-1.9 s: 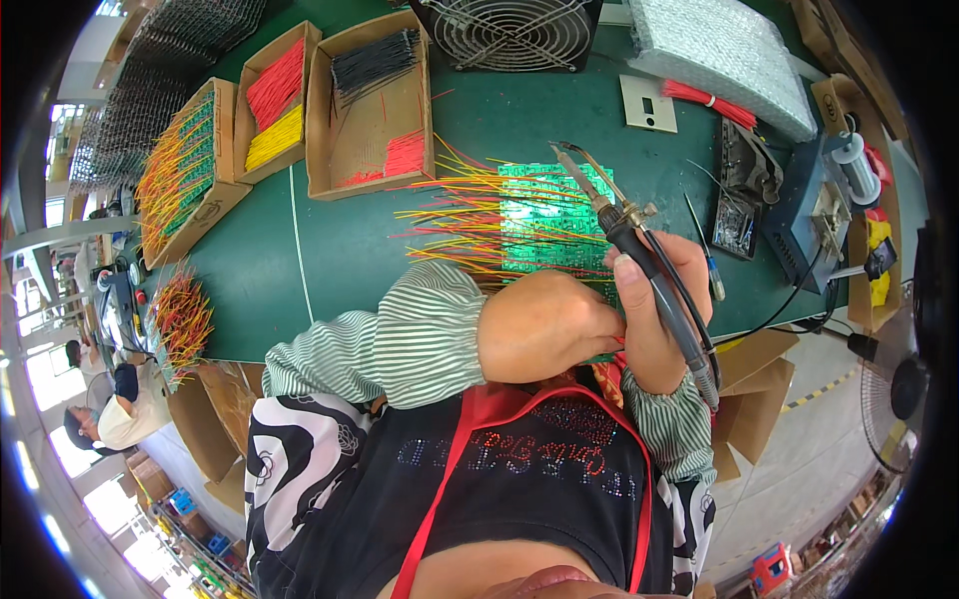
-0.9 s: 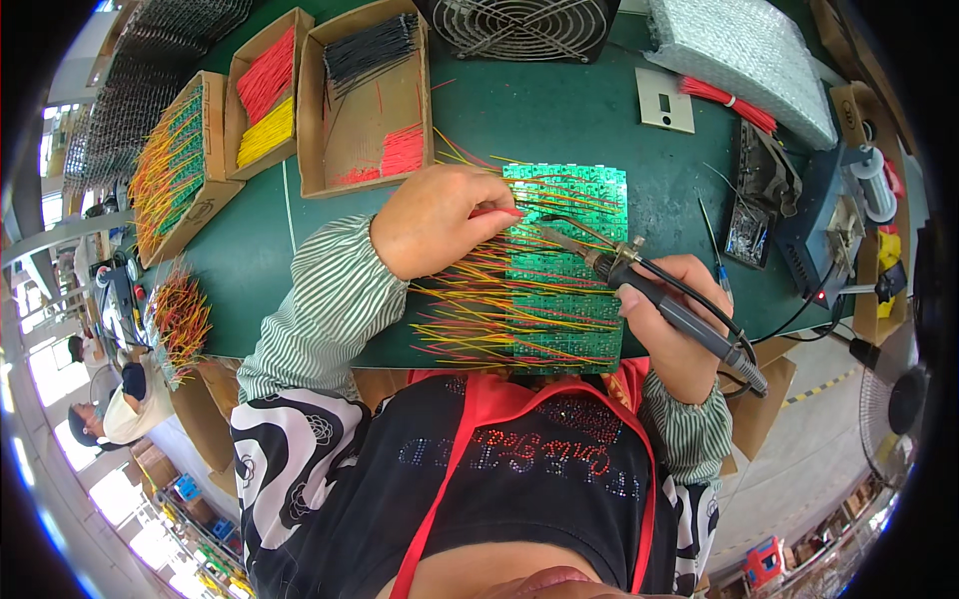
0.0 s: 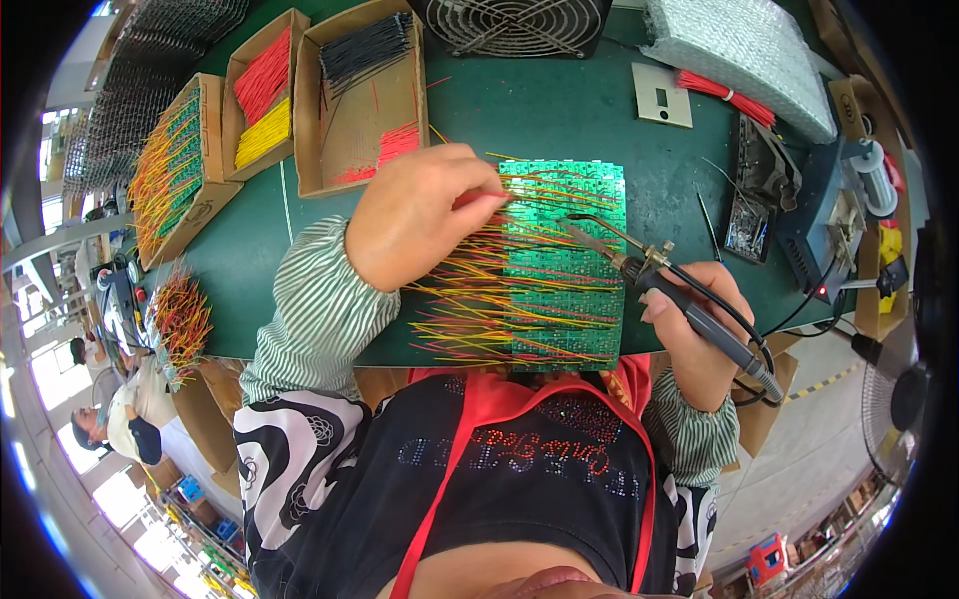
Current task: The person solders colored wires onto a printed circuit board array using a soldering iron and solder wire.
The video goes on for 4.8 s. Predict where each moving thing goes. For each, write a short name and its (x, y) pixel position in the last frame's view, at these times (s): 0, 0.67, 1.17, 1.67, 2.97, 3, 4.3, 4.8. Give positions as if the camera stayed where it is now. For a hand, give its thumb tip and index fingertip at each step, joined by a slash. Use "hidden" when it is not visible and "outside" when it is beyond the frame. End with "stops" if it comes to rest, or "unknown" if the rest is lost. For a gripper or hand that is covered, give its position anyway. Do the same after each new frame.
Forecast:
soldering iron with solder feeder: (667, 295) (679, 295) (687, 296) (686, 291) (711, 299) (712, 300) (666, 342) (644, 324)
small bunch of red wires: (498, 195) (539, 209) (542, 187) (574, 210) (601, 211) (603, 212) (513, 256) (504, 248)
left hand: (502, 209)/(491, 197) (538, 216)/(530, 206) (540, 201)/(536, 191) (569, 214)/(558, 207) (595, 215)/(587, 205) (597, 217)/(588, 207) (514, 264)/(507, 252) (511, 258)/(497, 250)

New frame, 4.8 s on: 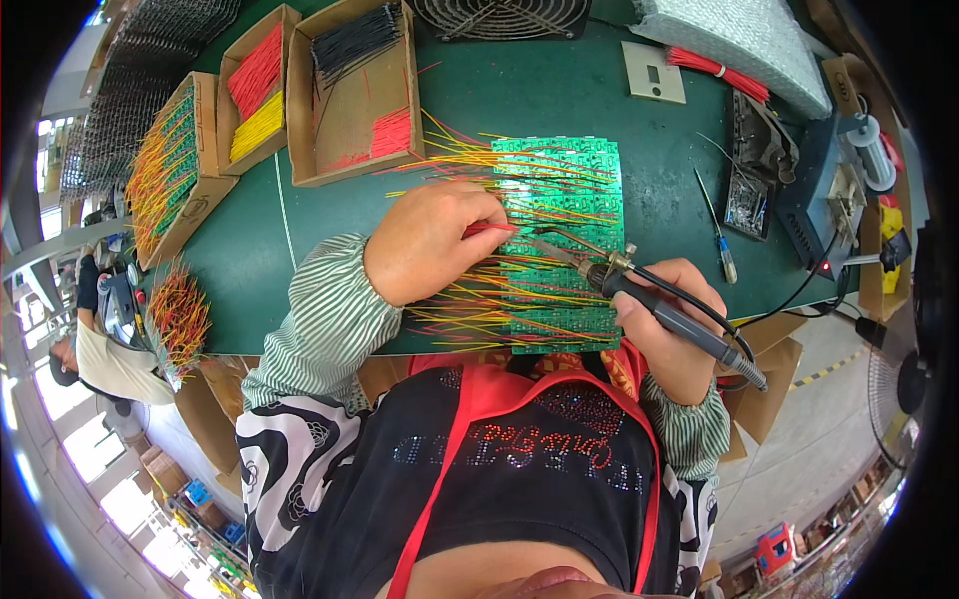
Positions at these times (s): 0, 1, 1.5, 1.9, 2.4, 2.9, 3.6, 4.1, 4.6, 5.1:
soldering iron with solder feeder: (644, 299) (671, 310) (672, 307) (666, 304) (694, 314) (689, 307) (713, 312) (703, 310) (734, 319) (720, 290)
small bunch of red wires: (498, 228) (533, 231) (534, 229) (532, 229) (544, 214) (566, 227) (592, 225) (601, 231) hidden hidden
left hand: (505, 237)/(491, 230) (531, 239)/(523, 229) (532, 237)/(523, 227) (533, 237)/(524, 228) (539, 227)/(529, 216) (561, 236)/(551, 229) (583, 232)/(576, 222) (595, 237)/(581, 229) (580, 242)/(575, 231) (376, 233)/(375, 224)
right hand: (620, 301)/(633, 281) (649, 307)/(663, 292) (649, 305)/(664, 289) (644, 305)/(660, 288) (675, 313)/(690, 297) (670, 307)/(683, 293) (700, 315)/(714, 302) (693, 311)/(706, 296) (725, 315)/(733, 305) (718, 301)/(726, 278)

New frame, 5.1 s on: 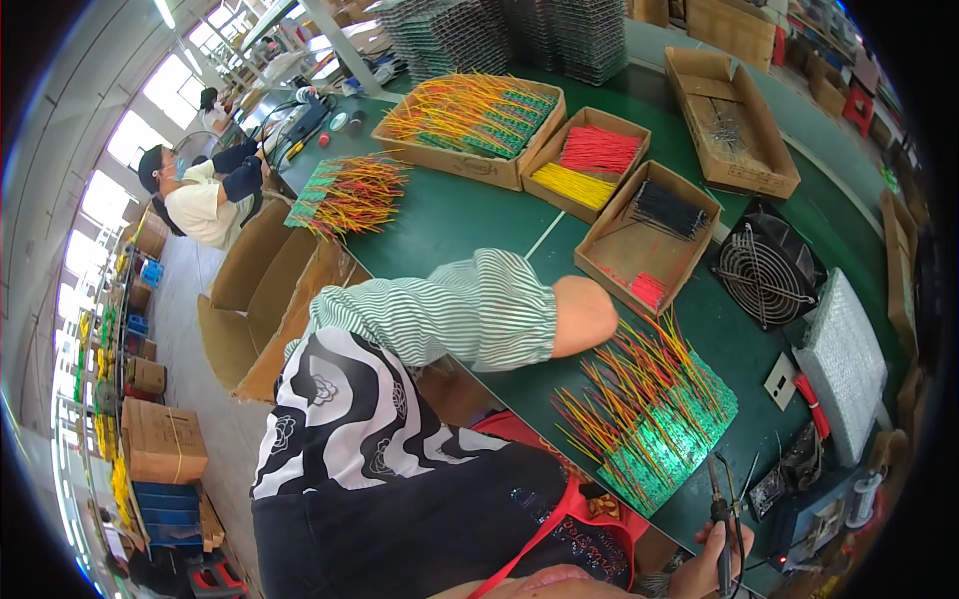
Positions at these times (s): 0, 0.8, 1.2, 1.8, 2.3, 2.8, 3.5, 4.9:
soldering iron with solder feeder: (722, 524) (702, 538) (672, 543) (668, 517) (678, 519) (674, 531) (695, 534) (675, 477)
small bunch of red wires: hidden (650, 391) (641, 425) (636, 423) (640, 420) (648, 439) hidden hidden
left hand: (586, 331)/(588, 325) (634, 392)/(632, 379) (638, 429)/(637, 419) (634, 429)/(627, 418) (636, 426)/(631, 416) (644, 443)/(642, 433) (638, 437)/(636, 427) (648, 347)/(644, 340)
right hand: (721, 526)/(727, 523) (693, 535)/(704, 532) (666, 532)/(679, 530) (657, 509)/(670, 507) (667, 512)/(679, 511) (666, 523)/(678, 522) (688, 534)/(699, 530) (660, 471)/(689, 464)

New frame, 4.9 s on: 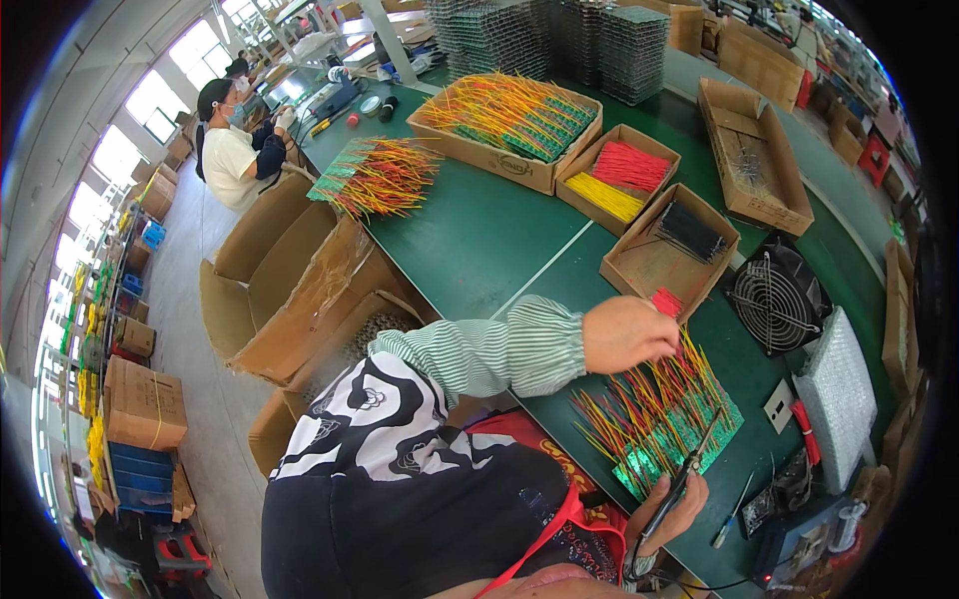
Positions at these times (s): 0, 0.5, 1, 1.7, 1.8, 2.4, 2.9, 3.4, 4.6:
soldering iron with solder feeder: (677, 485) (700, 538) (683, 554) (687, 539) (687, 542) (693, 556) (691, 552) (687, 564) (658, 530)
small bunch of red wires: hidden hidden (674, 455) (674, 452) (673, 452) (691, 459) (683, 468) (689, 450) (628, 444)
left hand: (667, 354)/(663, 348) (678, 438)/(677, 430) (673, 455)/(666, 448) (670, 452)/(669, 443) (670, 451)/(668, 443) (687, 458)/(685, 450) (679, 464)/(677, 457) (678, 451)/(680, 444) (626, 445)/(625, 435)
right hand: (663, 478)/(692, 473) (686, 528)/(711, 525) (677, 546)/(689, 547) (680, 532)/(692, 533) (680, 534)/(692, 535) (685, 549)/(696, 549) (685, 545)/(696, 544) (679, 557)/(691, 557) (648, 524)/(662, 524)

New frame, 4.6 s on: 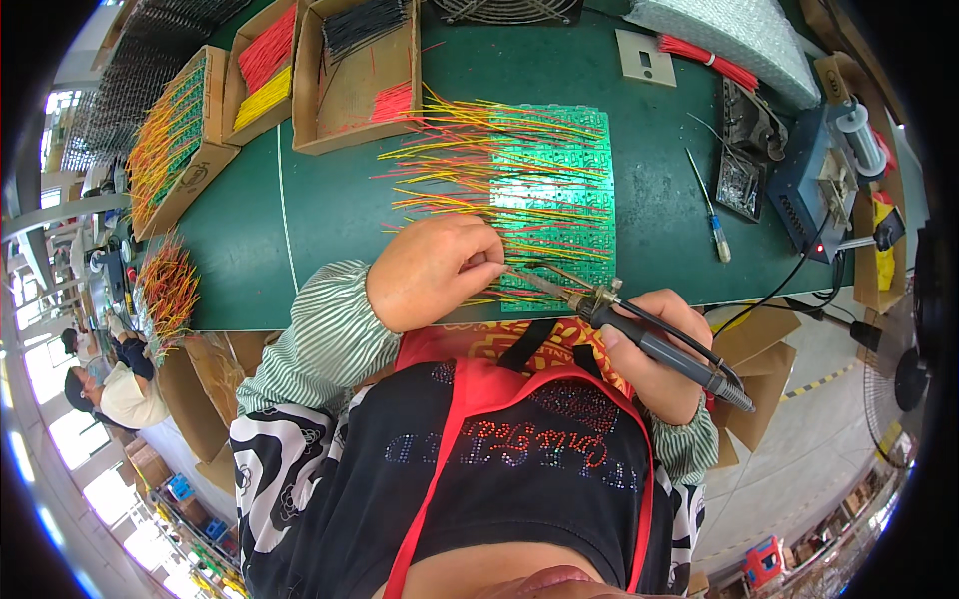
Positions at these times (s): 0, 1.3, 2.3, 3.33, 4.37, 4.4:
soldering iron with solder feeder: (623, 328) (664, 338) (689, 307) (696, 316) stops
small bunch of red wires: hidden hidden (391, 116) (387, 106) (364, 61) (364, 59)
left hand: (498, 270)/(487, 262) (529, 273)/(520, 265) (401, 99)/(395, 95) (389, 90)/(388, 87) (374, 70)/(374, 68) (370, 68)/(370, 67)
right hand: (605, 331)/(622, 317) (643, 338)/(659, 326) (661, 297)/(675, 285) (668, 302)/(680, 290) (676, 303)/(687, 292) (675, 306)/(687, 296)

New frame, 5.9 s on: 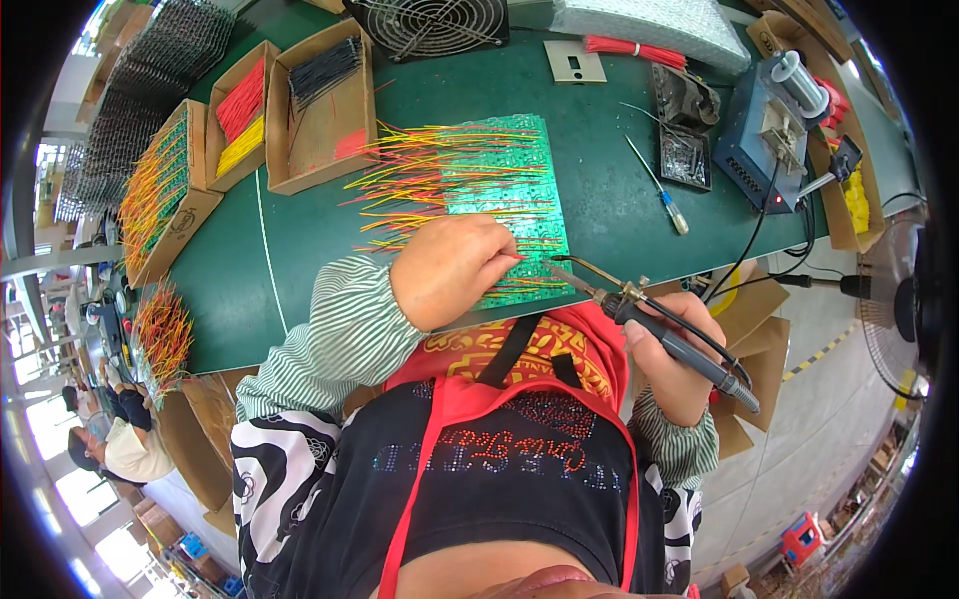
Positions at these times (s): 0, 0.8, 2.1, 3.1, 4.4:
soldering iron with solder feeder: (647, 326) (641, 317) (666, 321) (593, 359) (617, 359)
small bunch of red wires: (514, 256) (518, 258) (543, 254) (462, 308) (492, 302)
left hand: (510, 263)/(504, 256) (512, 264)/(503, 259) (539, 261)/(531, 255) (466, 313)/(456, 306) (493, 307)/(484, 299)
right hand: (627, 328)/(642, 312) (621, 319)/(635, 304) (648, 323)/(660, 308) (572, 360)/(586, 344) (598, 361)/(614, 344)

